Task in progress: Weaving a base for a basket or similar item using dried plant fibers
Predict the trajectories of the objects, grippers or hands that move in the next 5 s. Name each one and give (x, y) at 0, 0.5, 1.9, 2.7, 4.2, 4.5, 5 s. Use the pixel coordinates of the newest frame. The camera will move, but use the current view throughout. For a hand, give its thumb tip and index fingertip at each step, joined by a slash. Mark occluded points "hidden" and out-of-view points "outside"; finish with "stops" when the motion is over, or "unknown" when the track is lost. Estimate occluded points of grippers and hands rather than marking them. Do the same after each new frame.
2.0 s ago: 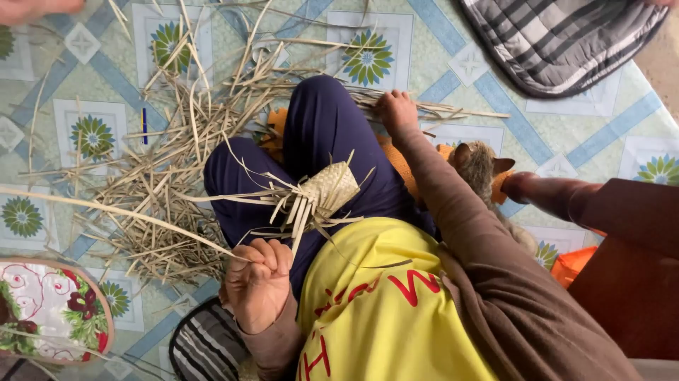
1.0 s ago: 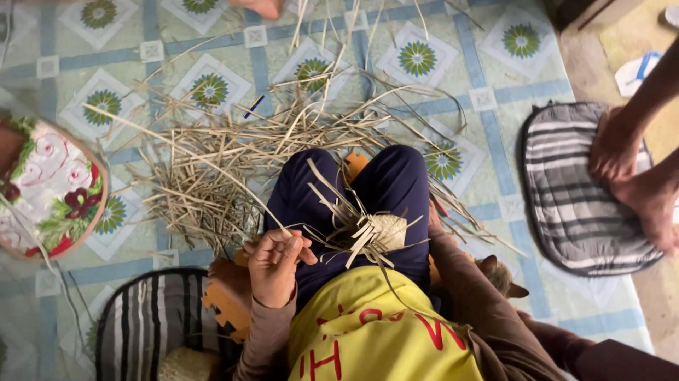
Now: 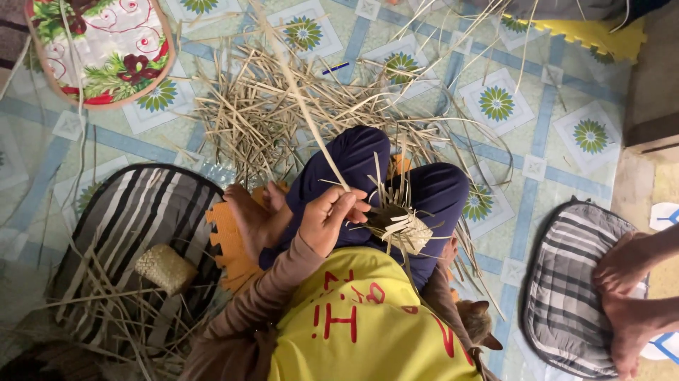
partly woven fiber basket: (407, 232) (407, 232) (407, 232) (407, 232) (388, 234) stops
long dried fiber strip: (306, 111) (438, 155) (415, 179) (436, 187) (366, 171) (368, 164) (369, 161)
left hand: (351, 197)/(363, 196) (436, 231)/(437, 224) (394, 109)/(397, 106) (440, 232)/(440, 232) (372, 236)/(373, 219) (377, 226)/(379, 219) (385, 227)/(383, 220)
right hand: (441, 201)/(449, 199) (472, 236)/(478, 237) (437, 271)/(437, 281) (426, 275)/(425, 274) (415, 245)/(416, 241) (405, 219)/(408, 215) (405, 224)/(408, 220)

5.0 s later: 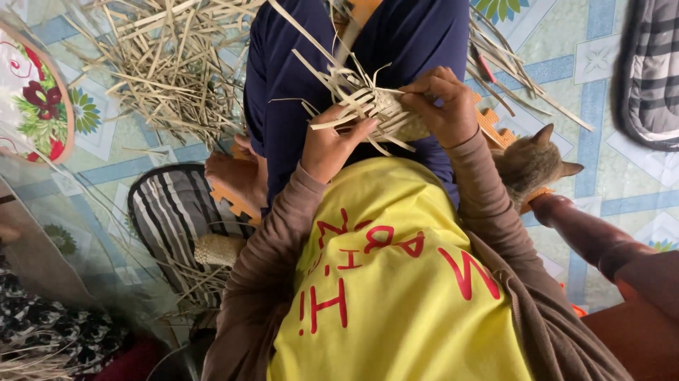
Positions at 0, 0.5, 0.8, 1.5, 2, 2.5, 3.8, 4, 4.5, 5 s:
partly woven fiber basket: (390, 113) (394, 114) (392, 116) (396, 120) (400, 132) stops
long dried fiber strip: (308, 37) (311, 39) (324, 39) (312, 39) (370, 86) (346, 112) (350, 216) (356, 200) stops
left hand: (373, 124)/(368, 112) (376, 131)/(369, 105) (367, 117)/(369, 116) (382, 125)/(365, 119) (387, 130)/(376, 131) (382, 134)/(365, 122) (396, 138)/(383, 123) (405, 141)/(393, 125) stops
right hand: (403, 99)/(404, 92) (401, 101)/(403, 95) (402, 101)/(404, 94) (411, 115)/(415, 104) (420, 114)/(416, 109) (416, 129)/(416, 124) (408, 131)/(414, 125) (419, 132)/(422, 124) (418, 132)/(422, 129) (418, 134)/(422, 130)

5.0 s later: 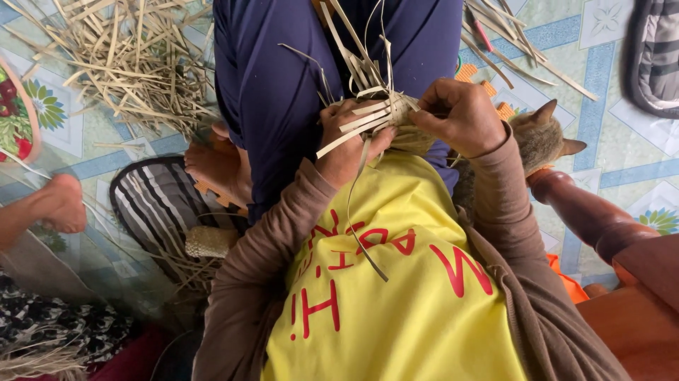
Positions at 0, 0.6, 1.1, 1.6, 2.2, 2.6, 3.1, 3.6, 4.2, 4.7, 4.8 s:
partly woven fiber basket: (401, 120) (402, 122) (402, 123) (409, 118) (409, 118) (409, 118) (409, 118) (407, 118) (407, 105) (397, 89) (397, 87)
long dried fiber strip: (352, 190) (344, 192) (339, 187) (478, 100) (540, 194) (391, 202) (374, 165) (350, 130) (420, 40) (435, 58) (433, 56)
left hand: (401, 130)/(393, 109) (399, 128)/(391, 114) (399, 132)/(394, 111) (347, 130)/(328, 78) (512, 217)/(514, 207) (466, 207)/(449, 190) (378, 153)/(369, 134) (392, 116)/(389, 107) (380, 114)/(379, 110) (385, 106)/(379, 101) (383, 108)/(378, 103)
right hand: (416, 118)/(420, 114) (413, 120)/(419, 111) (410, 128)/(415, 113) (519, 68)/(527, 62) (586, 178)/(610, 177) (466, 180)/(474, 172) (440, 112)/(441, 105) (417, 101)/(425, 94) (522, 55)/(531, 58) (441, 86)/(438, 78) (439, 84)/(436, 78)

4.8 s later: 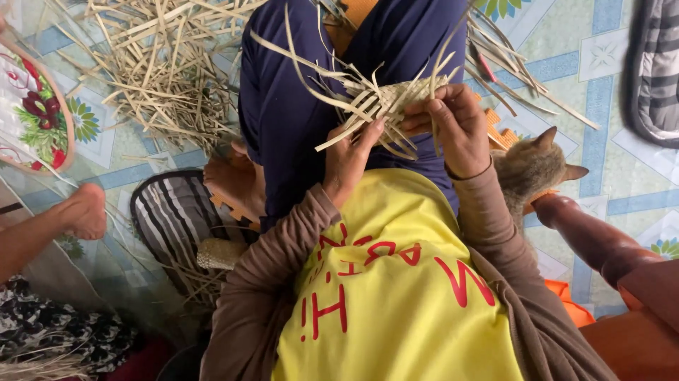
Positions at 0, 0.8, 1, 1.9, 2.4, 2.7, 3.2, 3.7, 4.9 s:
partly woven fiber basket: (403, 105) (407, 114) (416, 115) (415, 112) (406, 88) (410, 87) (406, 92) (406, 91) (396, 80)
long dried fiber strip: (435, 76) (468, 75) (516, 57) (420, 34) (462, 28) (484, 70) (437, 82) (412, 115) (356, 201)
left hand: (388, 122)/(384, 118) (388, 122)/(382, 115) (386, 140)/(388, 141) (387, 134)/(388, 132) (376, 118)/(379, 109) (383, 119)/(384, 108) (391, 120)/(392, 112) (393, 118)/(394, 111) (370, 106)/(360, 92)
right hand: (441, 101)/(438, 96) (470, 90)/(469, 86) (509, 73)/(510, 75) (461, 73)/(460, 43) (491, 64)/(498, 51) (491, 79)/(492, 79) (448, 96)/(448, 88) (430, 111)/(425, 107) (389, 162)/(385, 163)

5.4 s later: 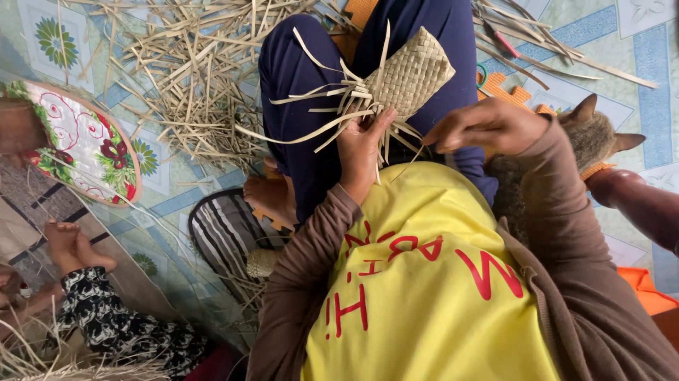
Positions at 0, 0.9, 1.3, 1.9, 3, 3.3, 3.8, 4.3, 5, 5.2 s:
partly woven fiber basket: (407, 77) (409, 74) (406, 76) (419, 94) (404, 81) (400, 82) (363, 124) (468, 108) stops
long dried fiber strip: (416, 155) (416, 115) (433, 116) (449, 145) hidden hidden (418, 140) (482, 109) (473, 141) (480, 139)
green-handled scissors: (480, 74) (480, 74) (480, 74) (480, 74) (399, 87) (392, 93) (460, 53) outside (504, 120) (506, 115)
left hand: (398, 115)/(378, 96) (395, 110)/(385, 104) (385, 113)/(387, 108) (397, 125)/(385, 115) (401, 114)/(398, 114) (396, 114)/(394, 113) (398, 133)/(389, 117) (473, 120)/(474, 115) (492, 105)/(488, 82) (500, 106)/(495, 81)
right hand: (449, 143)/(439, 151) (439, 127)/(449, 124) (471, 127)/(472, 122) (515, 77)/(518, 73) (401, 105)/(398, 74) (401, 105)/(387, 79) (423, 96)/(443, 56) (527, 42)/outside (488, 165)/(486, 110) (487, 159)/(488, 108)

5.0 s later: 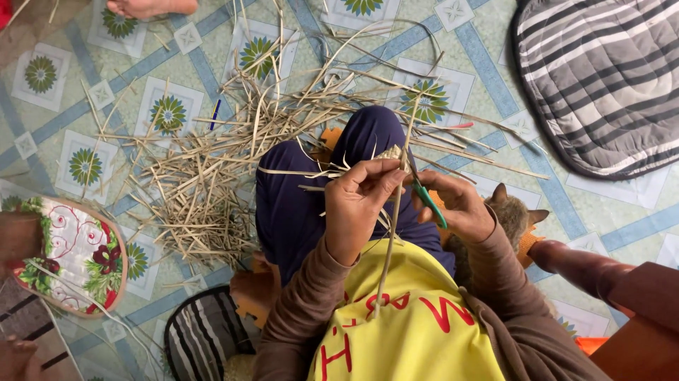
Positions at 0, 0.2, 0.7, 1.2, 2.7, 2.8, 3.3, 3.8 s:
partly woven fiber basket: (382, 159) (382, 159) (382, 159) (382, 159) (374, 169) stops
long dried fiber strip: (398, 196) (402, 195) (403, 201) (358, 239) (394, 211) (362, 219) (370, 189) hidden
green-handled scissors: (419, 188) (421, 187) (419, 186) (449, 158) (438, 172) stops
left hand: (403, 173)/(399, 162) (407, 173)/(403, 161) (408, 173)/(404, 165) (336, 205)/(333, 191) (358, 189)/(343, 191) (359, 193)/(348, 188) (356, 195)/(351, 192) (351, 195)/(351, 195)
right hand: (415, 218)/(407, 183) (416, 216)/(410, 184) (413, 213)/(410, 186) (447, 168)/(462, 157) (384, 196)/(379, 199) (380, 199)/(375, 203) (380, 195)/(378, 193) (365, 215)/(365, 213)

